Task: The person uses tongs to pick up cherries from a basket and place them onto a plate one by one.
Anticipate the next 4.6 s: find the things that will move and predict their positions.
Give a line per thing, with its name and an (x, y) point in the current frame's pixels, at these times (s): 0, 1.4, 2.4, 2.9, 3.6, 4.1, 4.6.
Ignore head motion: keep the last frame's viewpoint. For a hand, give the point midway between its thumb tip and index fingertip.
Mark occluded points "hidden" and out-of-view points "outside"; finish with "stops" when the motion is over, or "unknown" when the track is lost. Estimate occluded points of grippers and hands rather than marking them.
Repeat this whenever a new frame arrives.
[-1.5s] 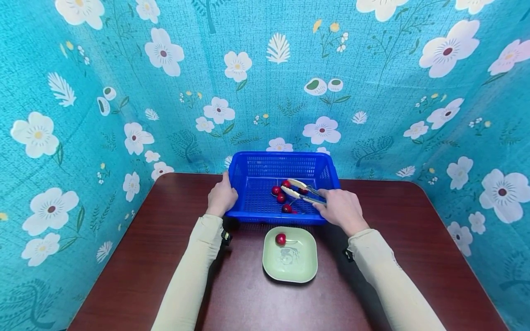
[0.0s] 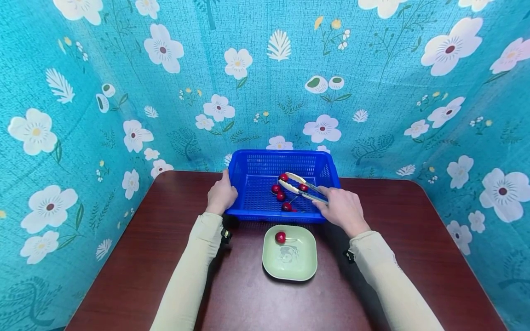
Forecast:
metal tongs with cream tips: (311, 191) (310, 189) (322, 198) (328, 210) (334, 230) (337, 243) (337, 248)
red cherry: (284, 177) (282, 173) (291, 180) (295, 189) (292, 209) (294, 221) (294, 226)
right hand: (322, 196) (324, 194) (340, 207) (348, 220) (355, 241) (357, 252) (357, 257)

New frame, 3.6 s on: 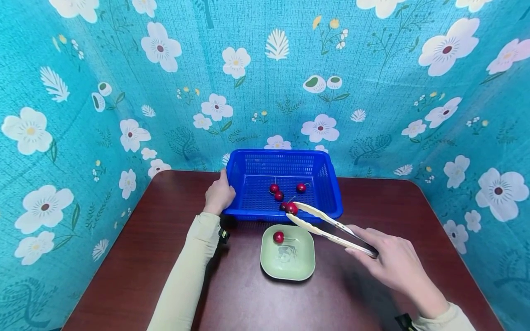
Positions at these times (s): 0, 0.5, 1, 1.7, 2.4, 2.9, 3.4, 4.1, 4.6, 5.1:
metal tongs with cream tips: (332, 230) (335, 242) (335, 248) (332, 253) (330, 255) (328, 256) (323, 257) (322, 257) (324, 258) (324, 252)
red cherry: (291, 209) (292, 220) (292, 226) (289, 234) (291, 239) (289, 241) (285, 244) (283, 243) (289, 251) (289, 251)
right hand: (353, 240) (355, 251) (355, 257) (352, 263) (349, 264) (346, 264) (341, 266) (339, 265) (341, 265) (342, 260)

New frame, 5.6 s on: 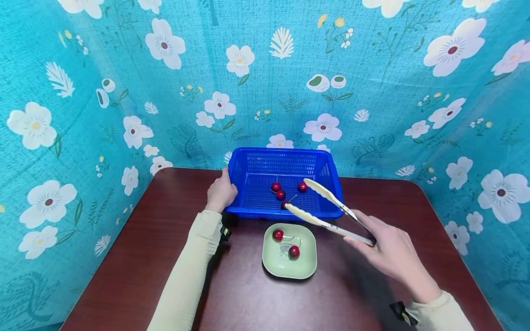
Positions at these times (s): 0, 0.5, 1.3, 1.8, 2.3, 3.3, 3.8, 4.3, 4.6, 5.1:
metal tongs with cream tips: (335, 216) (335, 199) (326, 195) stops
right hand: (353, 225) (351, 209) (341, 201) (339, 201) (337, 199) stops

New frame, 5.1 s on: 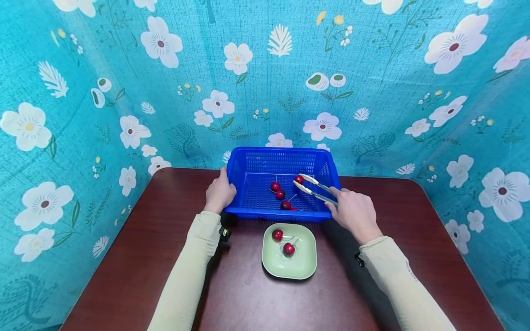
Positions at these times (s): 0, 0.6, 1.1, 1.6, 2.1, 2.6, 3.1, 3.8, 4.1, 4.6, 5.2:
metal tongs with cream tips: (324, 192) (322, 192) (320, 191) (321, 194) (325, 200) (327, 204) (329, 207) (330, 208) (330, 209) (332, 214) (334, 221)
red cherry: (299, 179) (295, 178) (292, 175) (290, 176) (293, 180) (293, 187) (294, 189) (293, 190) (292, 191) (294, 195) (295, 201)
right hand: (334, 196) (333, 196) (333, 197) (338, 203) (343, 208) (344, 213) (347, 215) (348, 217) (349, 219) (351, 223) (353, 231)

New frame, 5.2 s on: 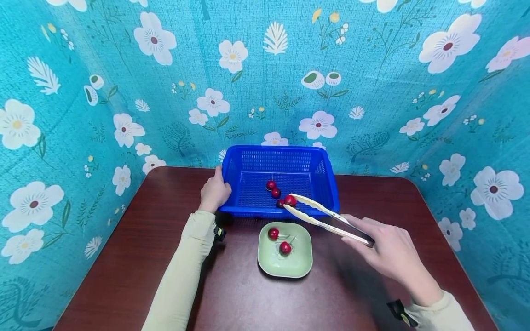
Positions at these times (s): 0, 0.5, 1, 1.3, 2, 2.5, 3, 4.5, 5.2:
metal tongs with cream tips: (330, 220) (333, 226) (333, 231) (333, 234) (334, 235) (331, 240) (332, 244) (326, 246) (321, 245)
red cherry: (291, 200) (292, 208) (292, 213) (293, 215) (293, 218) (289, 225) (289, 229) (288, 233) (285, 234)
right hand: (349, 229) (352, 236) (352, 242) (353, 245) (353, 245) (352, 251) (350, 254) (342, 253) (336, 251)

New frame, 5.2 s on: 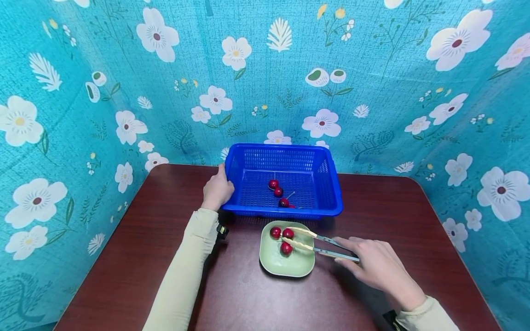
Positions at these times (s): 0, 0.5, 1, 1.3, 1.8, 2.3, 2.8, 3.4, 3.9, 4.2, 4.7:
metal tongs with cream tips: (324, 246) (323, 246) (323, 245) (324, 245) (323, 245) (325, 239) (325, 238) (334, 217) (317, 195) (312, 192) (307, 192)
right hand: (340, 251) (339, 251) (339, 250) (340, 250) (340, 251) (342, 247) (344, 244) (351, 225) (334, 200) (326, 195) (317, 193)

